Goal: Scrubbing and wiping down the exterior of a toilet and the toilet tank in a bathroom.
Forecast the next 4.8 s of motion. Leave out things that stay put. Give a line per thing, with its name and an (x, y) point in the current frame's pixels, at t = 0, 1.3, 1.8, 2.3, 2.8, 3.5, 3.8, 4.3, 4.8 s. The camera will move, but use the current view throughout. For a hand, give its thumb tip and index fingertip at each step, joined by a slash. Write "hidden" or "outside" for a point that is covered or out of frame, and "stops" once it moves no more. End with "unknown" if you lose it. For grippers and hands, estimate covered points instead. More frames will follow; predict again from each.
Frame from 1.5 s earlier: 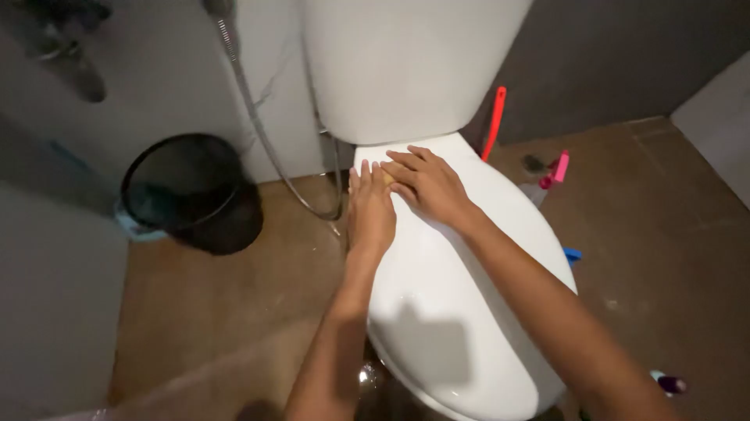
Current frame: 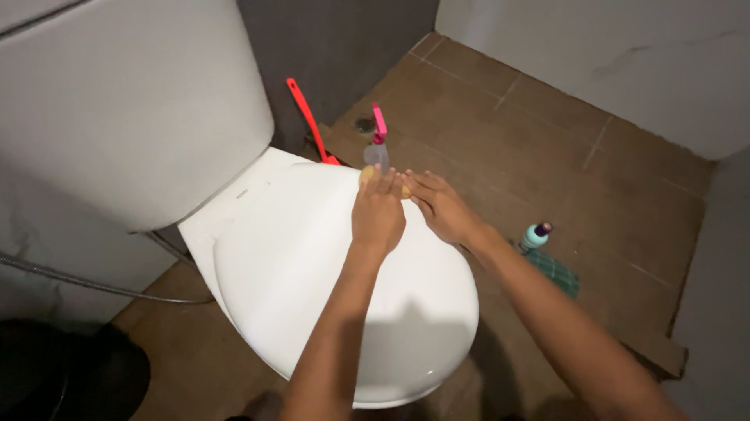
yellow sponge: (389, 182) (440, 271) (435, 271) (410, 317) (345, 220) (320, 308) (269, 244) (252, 258) (299, 330)
left hand: (392, 199)/(397, 175) (434, 288)/(446, 260) (428, 282)/(437, 258) (402, 333)/(406, 295) (334, 233)/(332, 201) (325, 334)/(307, 294) (265, 264)/(246, 229) (254, 272)/(234, 249) (307, 345)/(278, 329)
right hand: (413, 198)/(403, 179) (468, 293)/(451, 259) (465, 296)/(450, 264) (435, 332)/(415, 300) (362, 231)/(348, 201) (351, 313)/(317, 287) (296, 250)/(263, 228) (279, 257)/(248, 241) (330, 321)/(290, 313)

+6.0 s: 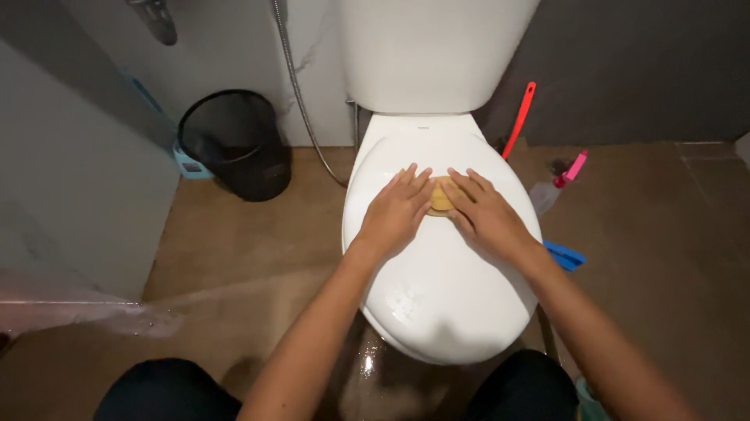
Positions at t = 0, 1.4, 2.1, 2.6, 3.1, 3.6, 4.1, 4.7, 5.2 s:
yellow sponge: (437, 195) (433, 196) (434, 174) (437, 222) (436, 155) (428, 215) (410, 183) (397, 160) (382, 222)
left hand: (427, 205)/(434, 179) (429, 208)/(435, 188) (436, 181)/(438, 165) (427, 244)/(440, 215) (428, 165)/(441, 143) (422, 232)/(434, 208) (398, 197)/(411, 171) (384, 164)/(400, 144) (372, 233)/(381, 211)
right hand: (451, 215)/(442, 184) (443, 211)/(438, 186) (445, 184)/(442, 165) (458, 238)/(446, 210) (449, 162)/(445, 140) (444, 231)/(437, 208) (423, 193)/(416, 173) (410, 168)/(406, 147) (397, 235)/(387, 212)

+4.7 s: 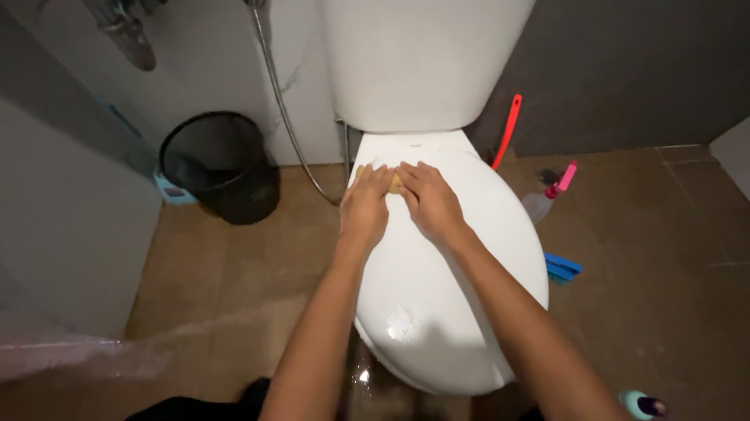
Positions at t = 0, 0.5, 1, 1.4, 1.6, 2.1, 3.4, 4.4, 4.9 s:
yellow sponge: (391, 182) (381, 251) (395, 176) (405, 164) (404, 166) (406, 190) (460, 201) (381, 176) outside
left hand: (378, 188)/(394, 166) (371, 264)/(379, 239) (382, 187)/(394, 162) (388, 174)/(404, 150) (389, 177)/(405, 154) (392, 199)/(413, 183) (444, 212)/(468, 203) (358, 187)/(386, 167) (311, 25)/outside
right hand: (406, 190)/(401, 169) (398, 264)/(385, 240) (410, 183)/(400, 162) (417, 175)/(409, 153) (417, 176)/(410, 156) (419, 206)/(418, 182) (465, 221)/(474, 200) (393, 205)/(392, 171) (354, 46)/outside

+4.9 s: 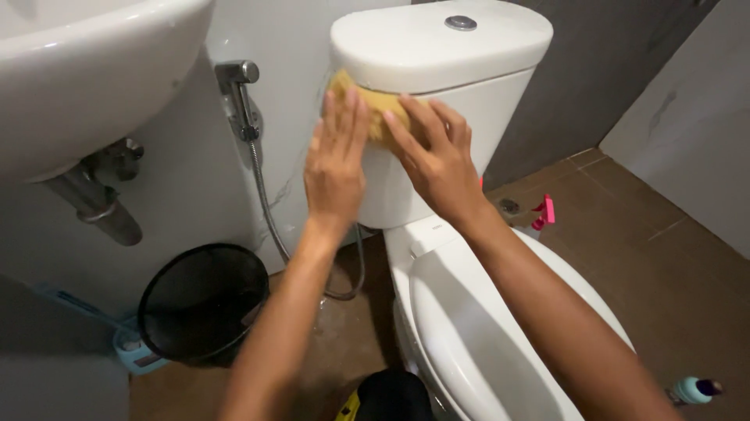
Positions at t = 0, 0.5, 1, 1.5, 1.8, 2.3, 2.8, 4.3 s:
yellow sponge: (375, 115) (366, 127) (366, 177) (371, 181) (395, 221) (439, 177) (451, 190) (498, 135)
left hand: (340, 144)/(363, 100) (348, 154)/(346, 113) (355, 207)/(346, 170) (362, 209)/(353, 172) (375, 243)/(383, 217) (415, 202)/(428, 175) (428, 207)/(439, 193) (485, 163)/(498, 132)
right hand: (399, 151)/(386, 116) (392, 155)/(371, 130) (393, 197)/(368, 177) (397, 195)/(374, 179) (425, 223)/(403, 214) (455, 182)/(449, 167) (476, 197)/(459, 183) (504, 158)/(507, 126)

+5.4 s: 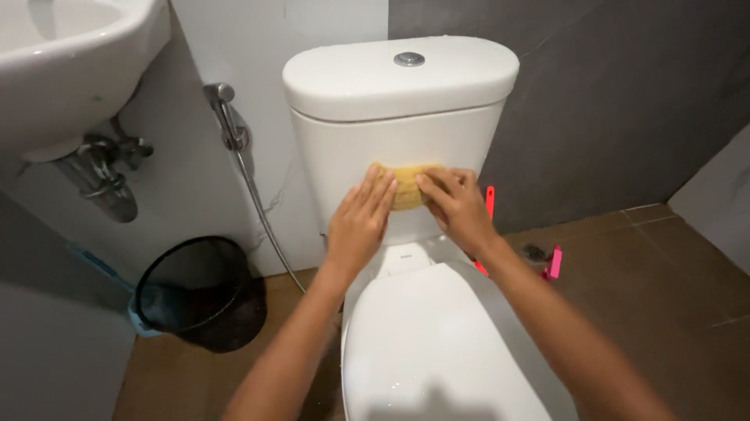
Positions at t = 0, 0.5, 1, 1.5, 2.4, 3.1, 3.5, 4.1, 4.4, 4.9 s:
yellow sponge: (407, 186) (362, 117) (354, 181) (319, 153) (421, 161) (427, 157) (433, 219) (459, 178) (444, 238) (420, 211)
left hand: (379, 207)/(393, 178) (338, 151)/(340, 104) (342, 209)/(334, 171) (311, 182)/(294, 137) (396, 181)/(411, 158) (400, 179)/(416, 154) (412, 237)/(425, 220) (433, 197)/(453, 176) (422, 250)/(435, 237) (386, 228)/(407, 211)
right hand: (428, 201)/(417, 178) (394, 142)/(378, 107) (379, 198)/(363, 176) (346, 180)/(323, 154) (452, 181)/(439, 152) (458, 173)/(446, 144) (455, 230)/(442, 215) (484, 199)/(475, 167) (462, 247)/(455, 232) (442, 224)/(437, 205)

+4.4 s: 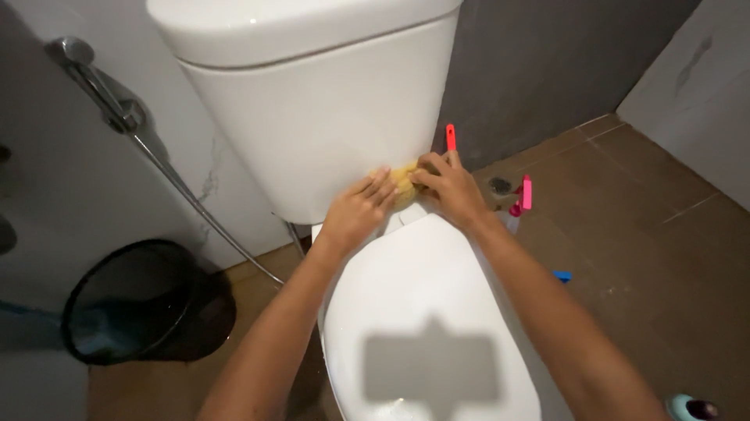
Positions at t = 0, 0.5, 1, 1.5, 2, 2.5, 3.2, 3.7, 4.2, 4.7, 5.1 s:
yellow sponge: (402, 186) (372, 160) (334, 209) (287, 187) (360, 213) (412, 179) (558, 93) (584, 24) outside outside outside
left hand: (380, 203)/(392, 187) (335, 188)/(356, 164) (302, 229)/(317, 208) (272, 213)/(264, 183) (338, 238)/(349, 215) (381, 202)/(396, 174) (519, 131)/(539, 71) (555, 38)/outside outside outside outside
right hand: (422, 192)/(413, 177) (398, 171)/(390, 150) (361, 217)/(346, 203) (324, 194)/(295, 175) (390, 213)/(375, 208) (434, 197)/(432, 175) (580, 124)/(586, 75) (597, 88)/(606, 21) outside outside outside

